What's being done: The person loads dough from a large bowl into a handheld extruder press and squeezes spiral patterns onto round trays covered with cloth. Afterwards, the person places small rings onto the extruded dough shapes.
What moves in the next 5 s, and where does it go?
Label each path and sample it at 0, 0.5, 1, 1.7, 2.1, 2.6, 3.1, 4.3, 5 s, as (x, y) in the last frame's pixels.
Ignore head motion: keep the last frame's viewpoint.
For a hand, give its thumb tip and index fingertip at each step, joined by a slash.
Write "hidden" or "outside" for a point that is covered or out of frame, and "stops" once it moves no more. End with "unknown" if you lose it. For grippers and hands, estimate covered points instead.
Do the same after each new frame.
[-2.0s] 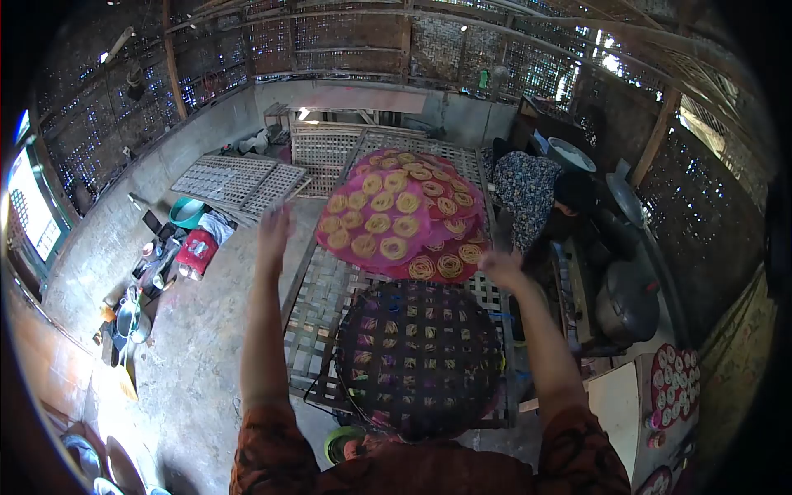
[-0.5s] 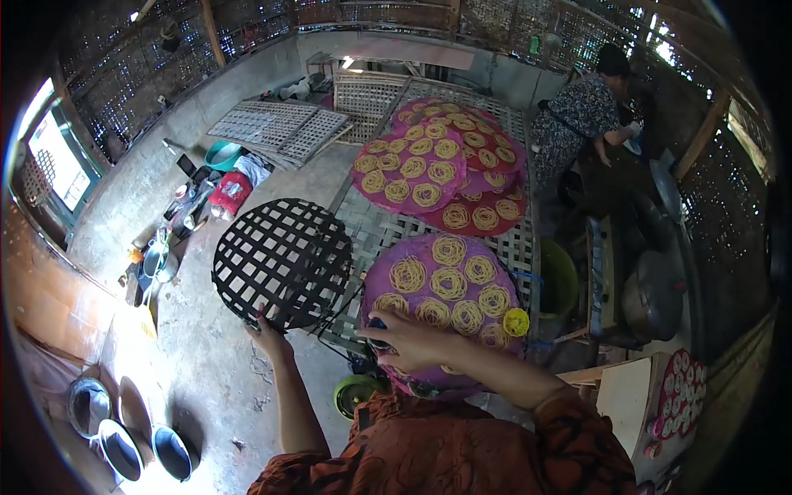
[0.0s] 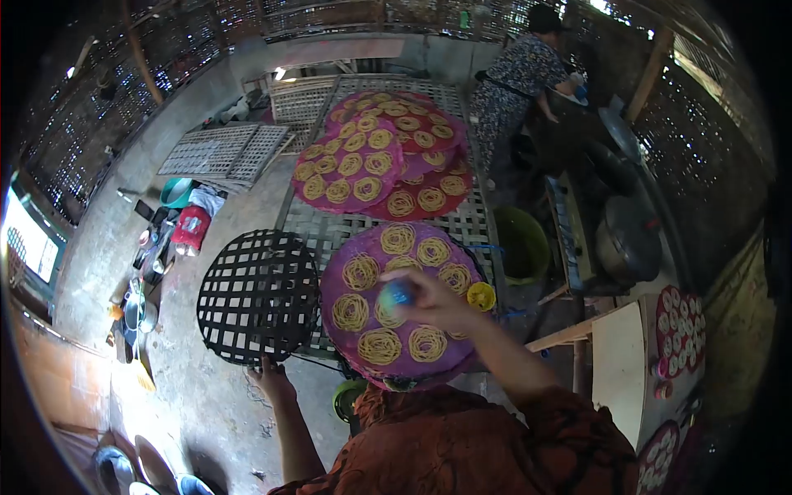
black woven round tray: hidden hidden hidden hidden hidden hidden hidden (406, 299) (674, 346)
purple-pink cloth with yellow spirals: (400, 301) (400, 301) (400, 301) (400, 301) (400, 301) (406, 301) (412, 297) (398, 163) (398, 163)
blue plastic ring: (400, 295) (527, 283) (673, 402) (657, 411) stops
yellow plastic ring: (481, 296) (516, 287) (595, 357) (653, 414) (653, 414) (653, 414) (653, 414) (653, 414) hidden
left hand: (262, 357)/(254, 355) (275, 367)/(266, 354) (262, 341)/(250, 336) (299, 325)/(293, 316) (297, 365)/(294, 359) (317, 332)/(313, 329) (326, 321)/(321, 315) (324, 346)/(312, 327) (500, 377)/(496, 346)
right hand: (397, 313)/(386, 285) (522, 280)/(516, 272) (670, 395)/(677, 404) (522, 301)/(523, 291) (465, 248)/(468, 244) (461, 248)/(468, 249) (460, 251)/(463, 246) (476, 254)/(484, 255) (689, 408)/(688, 404)

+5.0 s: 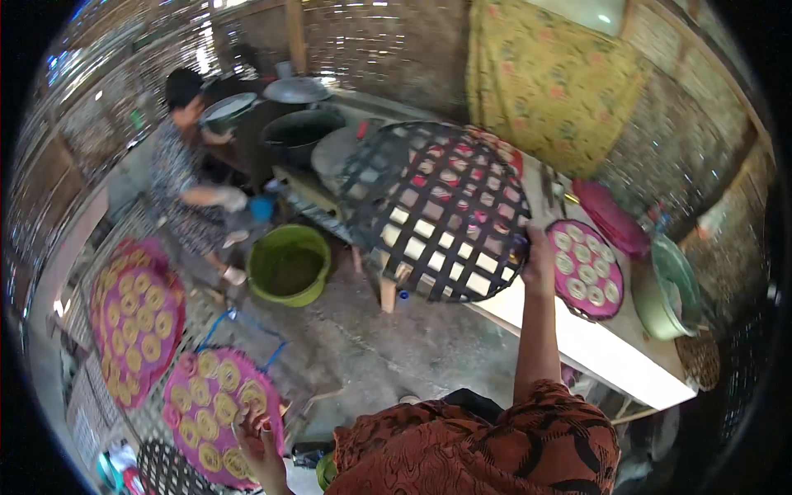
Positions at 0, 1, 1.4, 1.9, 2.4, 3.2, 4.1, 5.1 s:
black woven round tray: (171, 470) (180, 491) outside outside (187, 493) hidden hidden (153, 470)
black woven round tray: (436, 210) outside outside outside outside hidden hidden (145, 472)
pink cloth with yellow spirals: (223, 412) (223, 412) (223, 412) (223, 412) (223, 412) (234, 407) (123, 361) (133, 353)
pink plastic ring: hidden (159, 430) (156, 406) (178, 353) (187, 345) (204, 331) stops
left hand: (264, 429)/(242, 410) outside outside outside outside unknown
right hand: (528, 226)/(522, 225) (158, 407)/(153, 393) (154, 418)/(152, 410) (177, 367)/(167, 355) (264, 486)/(247, 486) (174, 371)/(168, 361) (83, 305)/(81, 297) (257, 355)/(273, 347)

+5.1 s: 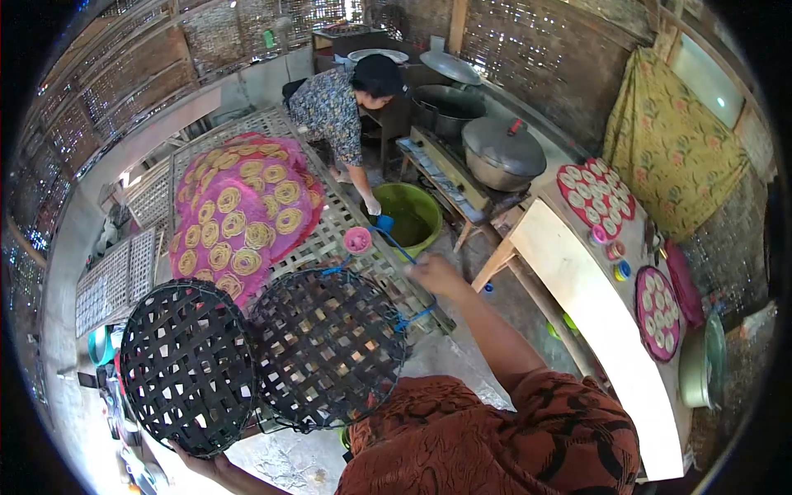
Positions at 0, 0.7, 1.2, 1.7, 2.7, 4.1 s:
black woven round tray: (189, 366) (219, 429) (225, 432) (235, 435) (536, 293) (702, 439)
black woven round tray: (189, 368) (219, 434) (227, 435) (238, 436) (544, 296) (706, 434)
pink plastic ring: (358, 240) (350, 224) hidden hidden (582, 217) (582, 217)
left hand: (169, 442)/(167, 424) outside/(208, 486) unknown
right hand: (409, 279)/(421, 277) (345, 238)/(346, 220) unknown

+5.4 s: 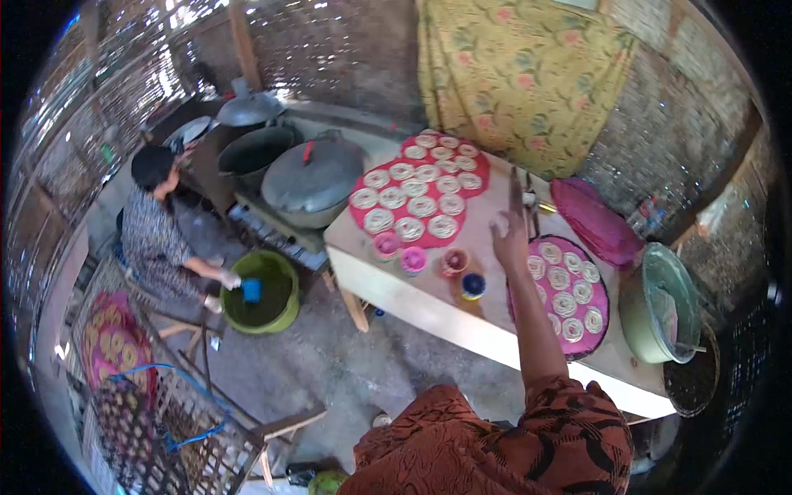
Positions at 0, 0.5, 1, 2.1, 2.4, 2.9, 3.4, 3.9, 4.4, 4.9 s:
black woven tray with blue handle: hidden (339, 121) (551, 109) (535, 196) stops
red cloth with white spirals: (407, 203) (407, 203) (407, 203) (407, 203) (407, 203) (408, 210) (410, 193) (524, 169) (537, 198) (535, 199)
handheld dough extruder press: (530, 200) (528, 202) (590, 187) (621, 218) (620, 229) stops

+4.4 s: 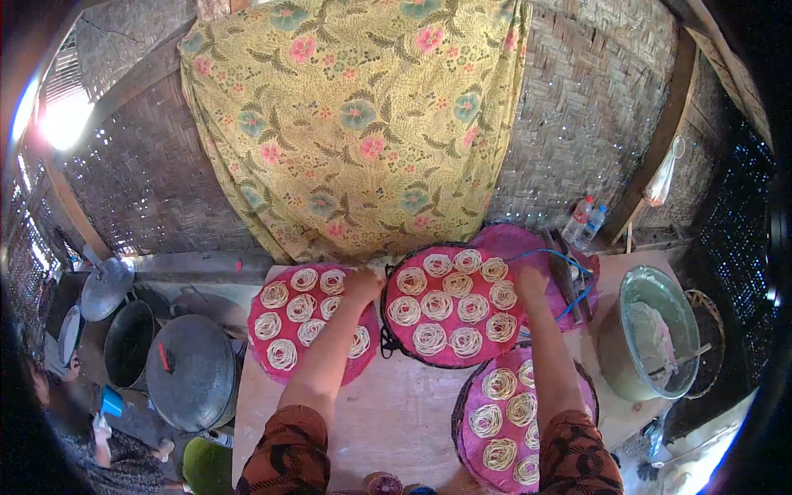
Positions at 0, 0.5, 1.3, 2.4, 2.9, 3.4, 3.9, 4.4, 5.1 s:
blue plastic ring: (421, 490) (421, 490) (421, 490) (421, 490) (421, 490) (421, 490) (421, 490) (421, 490) (456, 362)
left hand: (384, 282)/(374, 278) (383, 269)/(380, 263) (376, 226)/(368, 219) (369, 251)/(372, 249) (364, 266)/(363, 264) (296, 379)/(306, 354) (242, 360)/(245, 359) (246, 358)/(247, 352) (235, 387)/(232, 377)
right hand: (517, 276)/(522, 269) (369, 359)/(367, 356) (363, 357)/(359, 354) (362, 315)/(353, 317) (364, 381)/(365, 361) (381, 475)/(366, 463) (355, 433)/(349, 425) (522, 434)/(518, 425) (461, 366)/(459, 361)

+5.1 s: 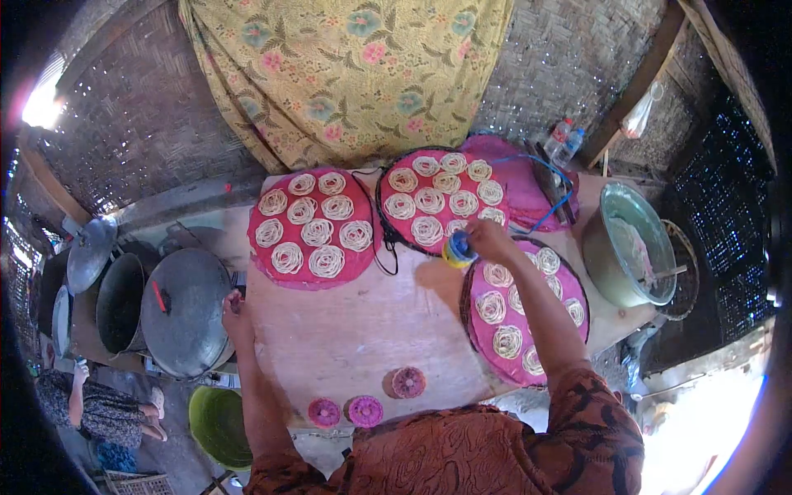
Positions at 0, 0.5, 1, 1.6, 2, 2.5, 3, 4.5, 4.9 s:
blue plastic ring: (462, 245) (446, 216) (404, 153) (517, 171) (544, 181) (546, 195) (525, 196) (501, 174) (501, 174)
yellow plastic ring: (453, 256) (445, 244) (445, 244) (445, 244) (445, 244) (445, 244) (445, 244) (469, 221) (437, 238)
light green plastic ring: (457, 251) (443, 221) (402, 158) stops
left hand: (241, 303)/(237, 293) (246, 300)/(241, 289) (246, 295)/(239, 290) (325, 225)/(322, 220) (396, 211)/(395, 207) (407, 230)/(408, 223) (402, 222)/(405, 216) (278, 280)/(274, 268) (263, 297)/(257, 287)
right hand: (468, 246)/(465, 242) (452, 207)/(450, 204) (411, 151)/(418, 150) (521, 171)/(522, 172) (549, 182)/(549, 183) (552, 197)/(553, 196) (532, 197)/(535, 197) (475, 220)/(474, 217) (446, 233)/(448, 230)

